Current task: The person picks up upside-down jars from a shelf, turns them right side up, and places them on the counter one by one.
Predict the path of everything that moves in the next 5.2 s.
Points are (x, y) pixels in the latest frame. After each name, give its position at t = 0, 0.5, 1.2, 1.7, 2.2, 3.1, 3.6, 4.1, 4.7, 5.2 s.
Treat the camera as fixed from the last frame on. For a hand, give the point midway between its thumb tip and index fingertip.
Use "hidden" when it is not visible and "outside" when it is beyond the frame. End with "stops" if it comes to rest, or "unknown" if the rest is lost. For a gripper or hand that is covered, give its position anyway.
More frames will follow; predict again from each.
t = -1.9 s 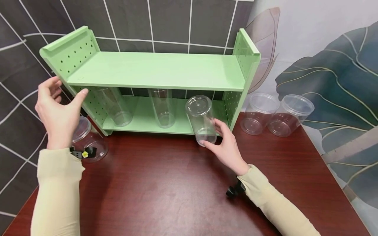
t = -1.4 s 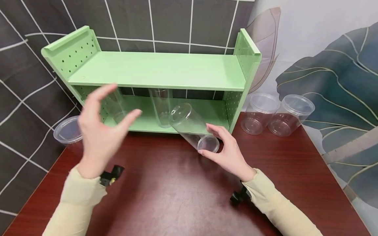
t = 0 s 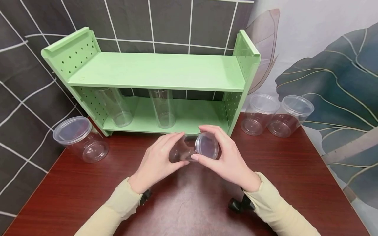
tall clear plastic jar with lid: (194, 147) (167, 137) (137, 136) (118, 137) (112, 138) stops
left hand: (188, 148) (169, 142) (137, 141) (119, 142) (113, 144) (98, 127) (139, 123) (157, 114) (165, 114) (164, 116)
right hand: (200, 141) (247, 98) (242, 92) (242, 96) (241, 99) stops

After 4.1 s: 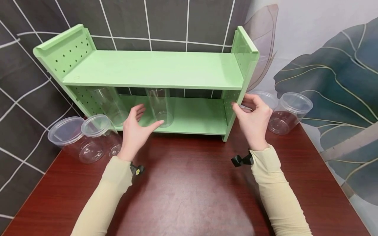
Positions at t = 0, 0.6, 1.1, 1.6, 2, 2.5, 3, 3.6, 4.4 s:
tall clear plastic jar with lid: (161, 106) (160, 106) (159, 106) (156, 111) (167, 120) (186, 133) (193, 150) (196, 152) (208, 142)
left hand: (154, 113) (163, 113) (162, 115) (160, 123) (165, 134) (175, 144) (188, 152) (194, 153) (88, 94)
right hand: (239, 98) (240, 99) (240, 99) (239, 98) (244, 98) (221, 121) (206, 148) (206, 154) (217, 147)

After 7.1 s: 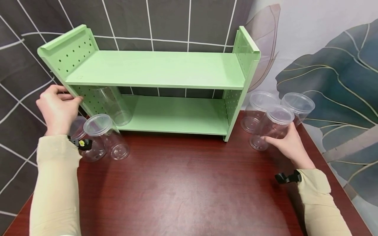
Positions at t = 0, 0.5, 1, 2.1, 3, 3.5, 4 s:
right hand: (275, 128) (287, 119) (277, 110) (145, 119) (123, 106) (119, 107) (124, 111)

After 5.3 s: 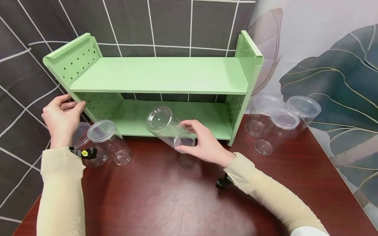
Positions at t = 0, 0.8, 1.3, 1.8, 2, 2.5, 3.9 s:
tall clear plastic jar with lid: (171, 129) (190, 146) (199, 148) (202, 150) (197, 147) (174, 141) (138, 141)
left hand: (78, 97) (139, 109) (193, 152) (193, 148) (190, 148) (173, 146) (135, 146)
right hand: (180, 137) (202, 148) (207, 147) (205, 147) (215, 137) (251, 110) (244, 103)

